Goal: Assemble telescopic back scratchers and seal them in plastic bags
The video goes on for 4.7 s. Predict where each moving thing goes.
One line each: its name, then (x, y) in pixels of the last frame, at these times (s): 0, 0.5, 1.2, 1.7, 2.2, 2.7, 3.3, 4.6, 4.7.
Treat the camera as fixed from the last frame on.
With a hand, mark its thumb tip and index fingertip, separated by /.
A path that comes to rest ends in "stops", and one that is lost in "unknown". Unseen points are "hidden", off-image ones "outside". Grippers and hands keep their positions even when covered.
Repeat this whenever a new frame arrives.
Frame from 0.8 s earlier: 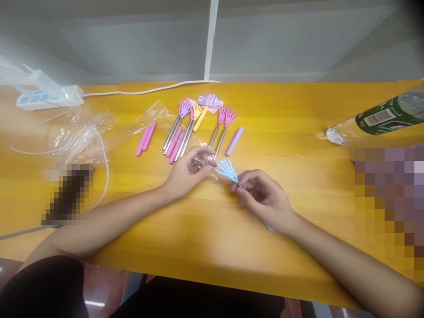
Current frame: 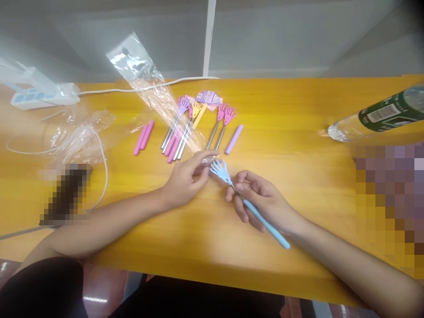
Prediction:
blue back scratcher: (247, 203) (248, 206) (247, 200) (248, 205) (244, 187) (243, 187) (244, 184) (243, 197) (245, 196)
clear plastic bag: (166, 108) (163, 101) (172, 124) (174, 115) (180, 136) (182, 143) (180, 149) (188, 143) (189, 148)
left hand: (208, 170)/(219, 154) (207, 177)/(227, 153) (215, 182)/(225, 149) (214, 181)/(223, 149) (214, 174)/(217, 145) (217, 175)/(219, 146) (216, 179)/(226, 149) (207, 176)/(205, 176) (207, 174)/(206, 176)
right hand: (235, 183)/(240, 186) (234, 186)/(245, 189) (237, 183)/(246, 186) (233, 187)/(226, 186) (238, 188)/(234, 180) (236, 187)/(234, 182) (235, 185)/(234, 173) (224, 191)/(235, 196) (226, 190)/(236, 195)

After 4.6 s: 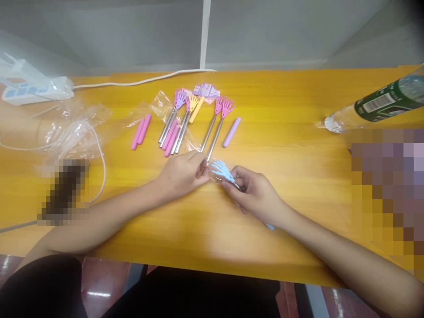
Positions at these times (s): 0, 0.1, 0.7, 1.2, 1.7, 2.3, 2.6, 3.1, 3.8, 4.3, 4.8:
blue back scratcher: (240, 188) (242, 187) (238, 181) (232, 187) (234, 183) (247, 183) (244, 184) (241, 178) (242, 156) (238, 158) (233, 164)
clear plastic bag: (185, 136) (186, 141) (185, 137) (190, 137) (183, 139) (180, 143) (175, 151) (173, 145) (166, 157) (164, 164) (161, 166)
left hand: (205, 169)/(203, 169) (205, 167)/(203, 169) (206, 167)/(204, 169) (207, 170)/(205, 172) (206, 174)/(206, 176) (208, 172)/(207, 174) (210, 175)/(208, 177) (202, 171)/(216, 152) (213, 172)/(210, 152) (209, 170)/(215, 156) (209, 172)/(218, 160)
right hand: (221, 183)/(232, 187) (223, 182)/(233, 186) (241, 185)/(228, 176) (229, 188)/(229, 187) (231, 184)/(232, 183) (241, 181)/(238, 181) (239, 183)/(238, 187) (241, 181)/(247, 177) (256, 157)/(250, 154) (259, 162)/(252, 158) (253, 167)/(247, 165)

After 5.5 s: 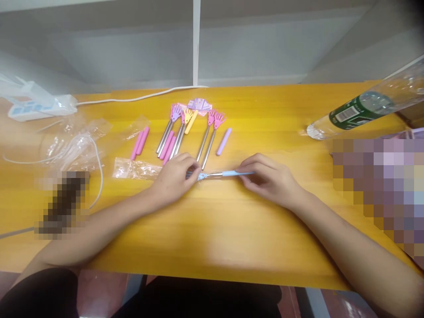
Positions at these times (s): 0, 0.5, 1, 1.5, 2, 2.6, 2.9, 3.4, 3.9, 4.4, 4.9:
blue back scratcher: (224, 174) (209, 182) (207, 177) (202, 178) (193, 177) (190, 177) (187, 176) (162, 177) (160, 178) (204, 182) (198, 174)
clear plastic bag: (160, 171) (163, 172) (158, 173) (161, 171) (160, 173) (161, 173) (160, 174) (160, 175) (161, 176) (204, 179) (199, 171)
left hand: (199, 169)/(199, 172) (201, 174)/(202, 177) (198, 167)/(199, 171) (201, 172)/(203, 175) (200, 172)/(203, 174) (201, 172)/(204, 175) (201, 171)/(204, 174) (204, 178)/(207, 180) (203, 176)/(205, 178) (212, 190)/(212, 172) (205, 178)/(202, 173)
right hand: (243, 176)/(236, 173) (232, 192)/(224, 191) (238, 182)/(236, 177) (240, 187)/(235, 189) (235, 183)/(235, 179) (232, 186)/(230, 187) (232, 191)/(228, 193) (225, 204)/(220, 204) (224, 192)/(226, 176) (232, 179)/(232, 184) (242, 169)/(236, 174)

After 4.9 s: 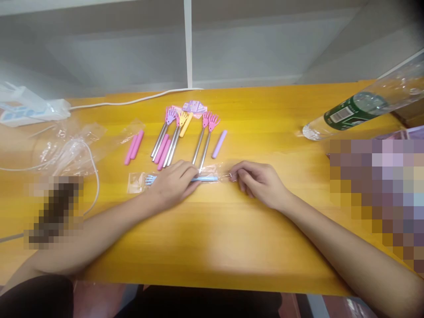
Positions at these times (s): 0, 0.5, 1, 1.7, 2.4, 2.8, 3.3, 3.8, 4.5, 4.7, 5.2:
blue back scratcher: (193, 178) (195, 186) (199, 189) (195, 189) (200, 188) (191, 185) (192, 190) (187, 193) (203, 170) (216, 158) (189, 213)
clear plastic bag: (195, 176) (195, 183) (199, 187) (195, 189) (200, 186) (191, 183) (192, 189) (185, 192) (196, 164) (206, 149) (189, 207)
left hand: (200, 182)/(197, 178) (197, 180)/(200, 181) (199, 185)/(204, 186) (209, 203)/(220, 188) (207, 197)/(214, 177) (202, 187)/(201, 183) (209, 190)/(207, 185) (206, 201)/(215, 204) (203, 203)/(202, 187) (186, 162)/(198, 157) (194, 176)/(188, 191)
right hand: (238, 173)/(232, 178) (225, 183)/(222, 180) (220, 186)/(221, 188) (221, 183)/(220, 190) (214, 195)/(227, 202) (214, 196)/(228, 202) (207, 198)/(215, 202) (211, 203)/(224, 213) (225, 191)/(228, 204) (235, 187)/(234, 202) (227, 208)/(220, 206)

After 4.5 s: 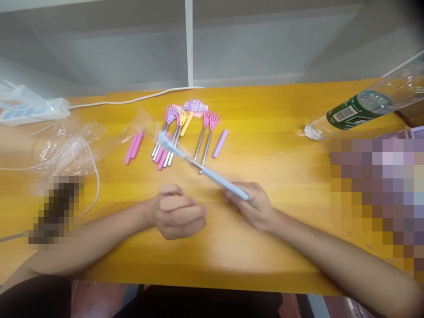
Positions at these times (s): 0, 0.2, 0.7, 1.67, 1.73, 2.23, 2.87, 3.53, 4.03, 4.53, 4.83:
blue back scratcher: (203, 170) (216, 158) (190, 213) (178, 237) (178, 236) (177, 236) (177, 231) (177, 228) (179, 230) (179, 233) (181, 233)
clear plastic bag: (197, 163) (207, 149) (190, 206) (180, 234) (179, 232) (178, 232) (178, 227) (178, 223) (180, 225) (180, 229) (183, 228)
small purple label card: hidden hidden hidden hidden hidden hidden (192, 109) (210, 144) (231, 185) (227, 186) (226, 186)
left hand: (204, 203)/(203, 187) (187, 161)/(199, 156) (195, 175)/(188, 191) (207, 191)/(210, 195) (207, 191)/(209, 195) (205, 187)/(200, 191) (204, 181)/(201, 185) (201, 177)/(199, 173) (200, 179)/(203, 168) (201, 185)/(207, 178) (197, 184)/(206, 175)
right hand: (226, 190)/(229, 204) (236, 187)/(235, 202) (228, 208)/(221, 206) (217, 191)/(215, 192) (218, 190)/(216, 193) (208, 113)/(205, 114) (192, 117)/(192, 112) (221, 163)/(228, 165) (213, 184)/(217, 183) (208, 187)/(209, 181) (209, 187)/(209, 181)

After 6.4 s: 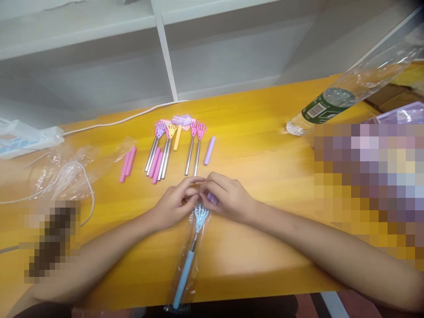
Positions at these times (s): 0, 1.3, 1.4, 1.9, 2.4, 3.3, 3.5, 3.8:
blue back scratcher: (191, 252) (167, 236) (169, 238) (176, 239) (176, 237) (177, 237) (174, 236) (173, 237)
clear plastic bag: (192, 246) (173, 228) (173, 230) (180, 231) (180, 230) (180, 229) (177, 230) (176, 230)
small purple label card: (213, 199) (224, 175) (220, 171) (212, 168) (227, 172) (214, 183) (220, 176) (213, 171)
left hand: (200, 199)/(205, 182) (194, 195)/(202, 172) (194, 195)/(200, 170) (199, 198)/(201, 169) (195, 193)/(188, 190) (195, 196)/(203, 175) (194, 197)/(202, 172) (196, 198)/(202, 171)
right hand: (203, 193)/(203, 194) (225, 170)/(209, 161) (222, 169)/(213, 165) (218, 168)/(220, 160) (225, 170)/(230, 168) (215, 186)/(201, 172) (216, 179)/(217, 165) (217, 179)/(215, 164)

